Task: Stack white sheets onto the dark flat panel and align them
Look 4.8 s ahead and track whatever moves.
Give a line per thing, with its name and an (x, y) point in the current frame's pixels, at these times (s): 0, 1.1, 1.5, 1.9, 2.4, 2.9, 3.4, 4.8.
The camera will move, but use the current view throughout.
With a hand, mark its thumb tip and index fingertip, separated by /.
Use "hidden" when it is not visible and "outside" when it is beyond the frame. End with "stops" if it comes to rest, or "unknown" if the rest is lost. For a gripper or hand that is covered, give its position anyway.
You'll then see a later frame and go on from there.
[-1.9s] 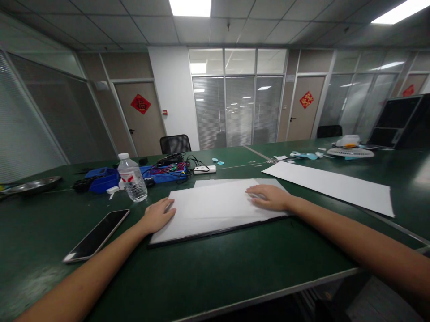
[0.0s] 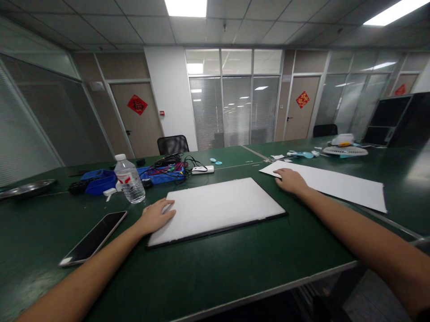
dark flat panel: (215, 215) (215, 215) (215, 215) (215, 215) (215, 215) (215, 215) (215, 215) (217, 197)
opaque white sheet: (319, 181) (252, 192) (250, 191) (233, 198) (218, 204) (214, 205) (213, 205) (214, 190)
right hand: (276, 179)/(275, 173) (257, 195)/(254, 197) (275, 181)/(279, 181) (263, 185)/(266, 185) (260, 188)/(261, 184) (257, 189)/(256, 184) (258, 187)/(260, 188) (265, 177)/(261, 179)

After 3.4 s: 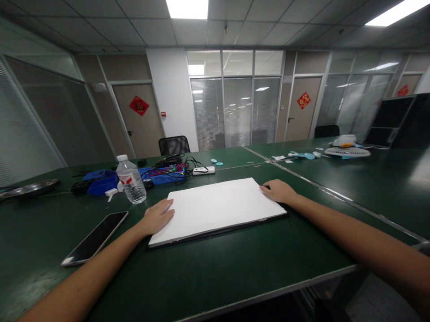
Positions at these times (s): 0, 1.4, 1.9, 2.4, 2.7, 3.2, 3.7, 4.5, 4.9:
dark flat panel: (216, 215) (218, 198) (221, 192) (223, 195) (227, 185) (298, 171) (301, 171) (223, 202) (209, 205)
opaque white sheet: (214, 206) (215, 191) (217, 187) (216, 189) (223, 182) hidden hidden (314, 181) (314, 181)
left hand: (172, 210)/(172, 201) (170, 210)/(173, 198) (172, 205)/(177, 200) (174, 210)/(178, 203) (179, 206)/(177, 195) (179, 210)/(178, 204) (178, 210)/(178, 205) (163, 192)/(170, 197) (177, 213)/(175, 203)
right hand: (259, 188)/(261, 189) (266, 178)/(262, 181) (274, 172)/(272, 165) (256, 189)/(251, 186) (265, 176)/(262, 172) (315, 170)/(316, 162) (311, 166)/(311, 164) (261, 206)/(256, 203) (252, 191)/(250, 186)

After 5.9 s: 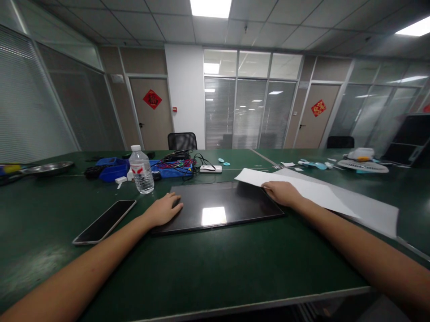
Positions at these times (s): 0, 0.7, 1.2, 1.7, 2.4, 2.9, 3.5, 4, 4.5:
opaque white sheet: (292, 186) (243, 198) (230, 201) (220, 201) (224, 202) (224, 203) (220, 204) stops
translucent white film sheet: (349, 199) (349, 199) (349, 199) (349, 199) (349, 199) (349, 199) (330, 195) (277, 189) (260, 195)
right hand: (266, 191)/(263, 189) (257, 192)/(256, 192) (257, 195)/(258, 196) (253, 198)/(248, 192) (267, 189)/(266, 190) (266, 192)/(264, 187) (285, 188)/(290, 187) (266, 190)/(266, 194) (255, 197)/(252, 198)

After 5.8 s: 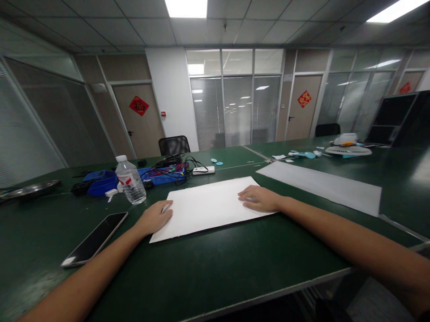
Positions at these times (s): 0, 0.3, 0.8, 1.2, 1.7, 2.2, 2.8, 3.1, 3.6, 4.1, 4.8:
translucent white film sheet: (317, 182) (317, 182) (317, 182) (316, 183) (311, 183) (247, 195) (240, 197) (218, 203) (215, 204) stops
right hand: (245, 205)/(239, 201) (244, 205)/(238, 201) (244, 204)/(238, 200) (275, 181)/(277, 174) (275, 177)/(276, 179) (246, 204)/(244, 204) (258, 190)/(258, 191) (249, 197)/(246, 196) (246, 196)/(241, 192) (251, 194)/(248, 194) (277, 181)/(280, 176)

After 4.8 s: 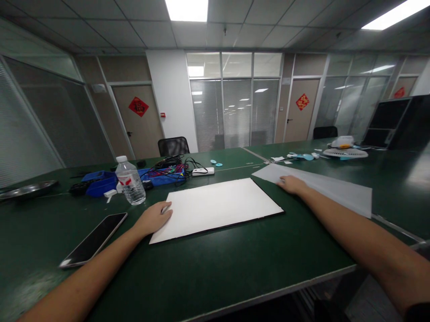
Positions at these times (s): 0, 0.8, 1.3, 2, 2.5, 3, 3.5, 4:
translucent white film sheet: (310, 185) (303, 186) (261, 187) (244, 196) (222, 205) (218, 208) (215, 206) (214, 205)
right hand: (276, 182)/(279, 177) (270, 182)/(274, 181) (253, 186)/(249, 182) (273, 181)/(275, 183) (258, 186)/(259, 187) (254, 189)/(256, 189) (251, 190)/(251, 187) (250, 192)/(248, 188)

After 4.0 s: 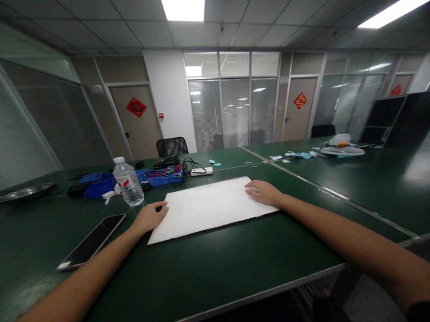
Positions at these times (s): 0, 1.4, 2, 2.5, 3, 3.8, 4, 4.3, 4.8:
dark flat panel: hidden hidden (224, 221) (221, 217) (220, 219) (214, 198) (215, 196) (219, 188) (215, 192)
opaque white sheet: hidden hidden (212, 202) (212, 200) (211, 200) (210, 192) (211, 190) (215, 186) (212, 187)
translucent white film sheet: (211, 205) (211, 206) (212, 202) (212, 200) (211, 200) (210, 192) (211, 190) (215, 186) (212, 187)
right hand: (248, 191)/(246, 187) (254, 185)/(257, 190) (262, 174)/(255, 176) unknown

